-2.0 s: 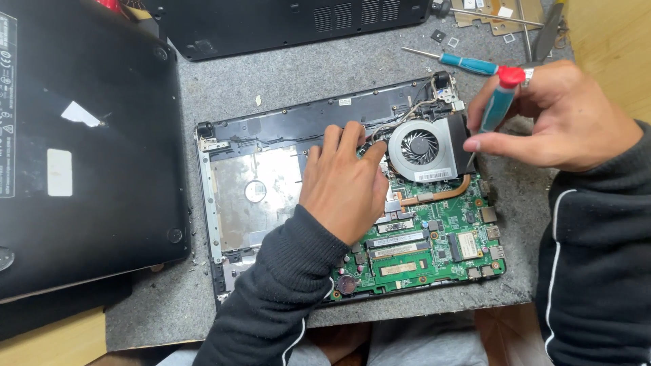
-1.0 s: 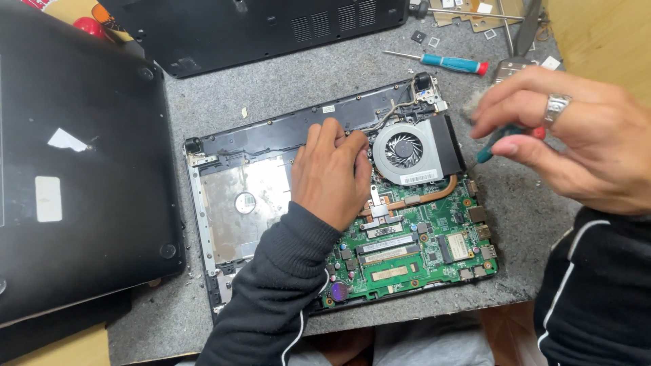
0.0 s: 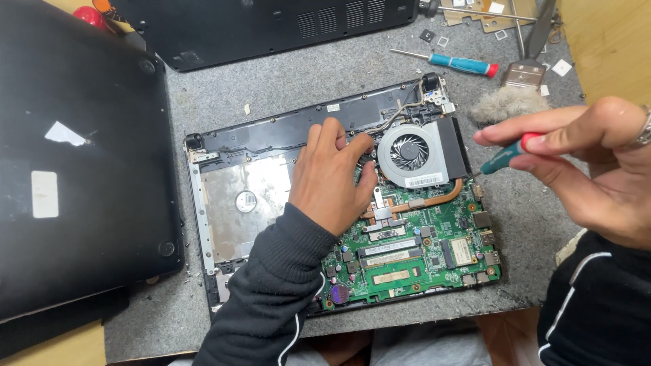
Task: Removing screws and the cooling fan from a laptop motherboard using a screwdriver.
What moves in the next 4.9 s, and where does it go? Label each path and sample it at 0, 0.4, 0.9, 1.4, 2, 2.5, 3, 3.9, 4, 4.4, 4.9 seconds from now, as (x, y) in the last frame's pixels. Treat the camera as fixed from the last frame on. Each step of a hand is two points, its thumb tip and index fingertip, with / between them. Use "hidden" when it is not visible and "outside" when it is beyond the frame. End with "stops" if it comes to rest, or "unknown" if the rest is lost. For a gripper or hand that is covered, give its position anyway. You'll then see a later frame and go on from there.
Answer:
teal screwdriver with red cap: (503, 160) (508, 161) (497, 169) (516, 171) (511, 165) (508, 159) (511, 162) (503, 164) (504, 158) (409, 220) (411, 229)
left hand: (369, 164)/(364, 155) (368, 165)/(364, 154) (368, 164)/(363, 156) (367, 166)/(361, 158) (360, 156)/(353, 162) (364, 158)/(361, 155) (363, 151)/(364, 150) (363, 156)/(365, 155) (362, 155)/(362, 157) (385, 167)/(383, 168) (380, 172)/(379, 174)
right hand: (514, 161)/(537, 147) (518, 162)/(550, 135) (506, 182)/(527, 163) (541, 174)/(555, 185) (537, 155)/(536, 153) (536, 158)/(550, 143) (505, 176)/(546, 138) (517, 173)/(519, 148) (499, 167)/(526, 132) (490, 179)/(468, 153) (436, 229)/(422, 213)

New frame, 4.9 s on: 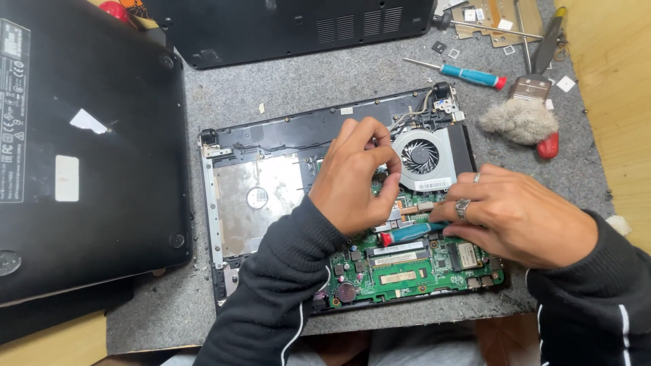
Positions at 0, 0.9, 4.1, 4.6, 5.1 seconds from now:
teal screwdriver with red cap: (419, 231) (600, 132) (515, 147) (512, 145) (528, 150)
left hand: (392, 174)/(392, 176) (493, 187)/(486, 183) unknown
right hand: (444, 232)/(431, 216) (565, 150)/(598, 132) (498, 154)/(528, 120) (504, 151)/(530, 115) (531, 158)/(544, 122)

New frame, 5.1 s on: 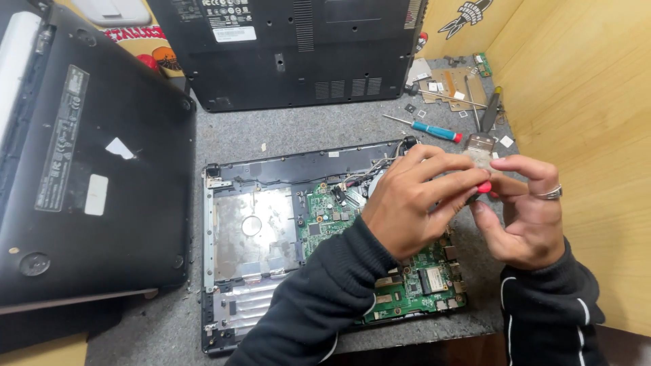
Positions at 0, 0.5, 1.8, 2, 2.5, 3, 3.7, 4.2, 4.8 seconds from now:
teal screwdriver with red cap: (474, 194) (473, 194) hidden hidden hidden hidden (472, 210) (460, 214) (432, 189)
cooling fan with copper heat pipe: (374, 186) (374, 186) (374, 186) (374, 186) (374, 186) (374, 186) (374, 186) (374, 186) (396, 205)
left hand: (475, 189)/(487, 175) (470, 191)/(476, 181) (475, 200)/(490, 191) (477, 202)/(492, 193) (477, 203)/(491, 195) (486, 210)/(498, 202) (435, 180)/(451, 170) (399, 197)/(400, 168) (272, 250)/(267, 194)
right hand: (480, 202)/(487, 174) (467, 210)/(507, 164) (471, 213)/(489, 164) (473, 213)/(501, 159) (461, 220)/(494, 153) (474, 220)/(490, 149) (447, 221)/(472, 221) (436, 225)/(473, 228) (415, 248)/(406, 175)

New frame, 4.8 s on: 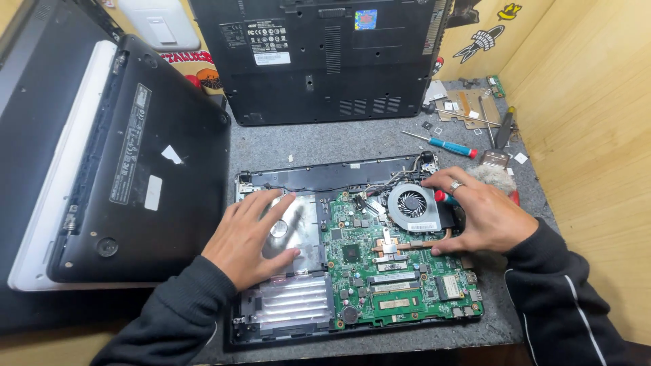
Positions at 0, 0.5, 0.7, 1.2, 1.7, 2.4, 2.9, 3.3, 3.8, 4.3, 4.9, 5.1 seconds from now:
teal screwdriver with red cap: (448, 198) (445, 207) (447, 209) (453, 210) (454, 216) (458, 221) (455, 198) (479, 188) (480, 192) (408, 212) (393, 228) (391, 230)
cooling fan with copper heat pipe: (415, 209) (408, 218) (406, 211) (408, 211) (411, 210) (415, 214) (412, 208) (416, 208) (423, 212) (409, 208) (385, 200) (385, 200)
right hand: (431, 254)/(423, 185) (431, 254)/(418, 186) (428, 245)/(420, 184) (429, 244)/(424, 186) (429, 235)/(429, 175) (423, 250)/(429, 182) (426, 230)/(438, 167) (441, 199)/(453, 183) (439, 193)/(440, 179) (405, 212)/(390, 189) (385, 239)/(379, 222) (382, 240)/(376, 224)

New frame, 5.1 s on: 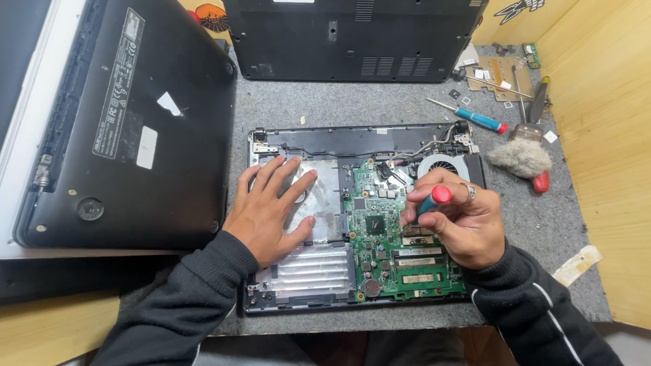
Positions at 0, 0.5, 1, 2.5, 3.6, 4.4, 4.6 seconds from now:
teal screwdriver with red cap: (428, 205) (427, 206) (432, 207) (441, 204) (466, 212) (471, 219) (464, 219)
right hand: (418, 216)/(410, 198) (420, 216)/(422, 199) (420, 222)/(428, 200) (446, 204)/(435, 193) (458, 240)/(510, 206) (469, 248)/(494, 219) (476, 230)/(483, 217)

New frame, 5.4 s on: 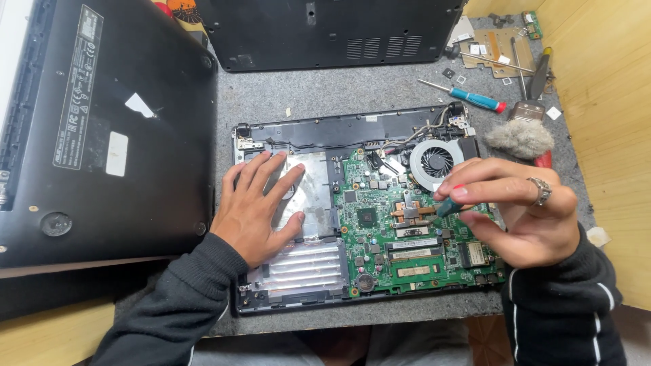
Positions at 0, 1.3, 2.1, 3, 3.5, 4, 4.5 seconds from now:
teal screwdriver with red cap: (448, 207) (428, 207) (423, 208) (471, 178) (496, 176) (487, 162) (493, 171)
cooling fan with copper heat pipe: (439, 166) (439, 166) (439, 166) (439, 166) (439, 166) (444, 167) (453, 160)
right hand: (456, 214)/(460, 197) (430, 215)/(487, 194) (431, 219)/(447, 196) (478, 183)/(513, 163) (465, 227)/(462, 130) (461, 215)/(460, 128) (461, 210)/(471, 130)

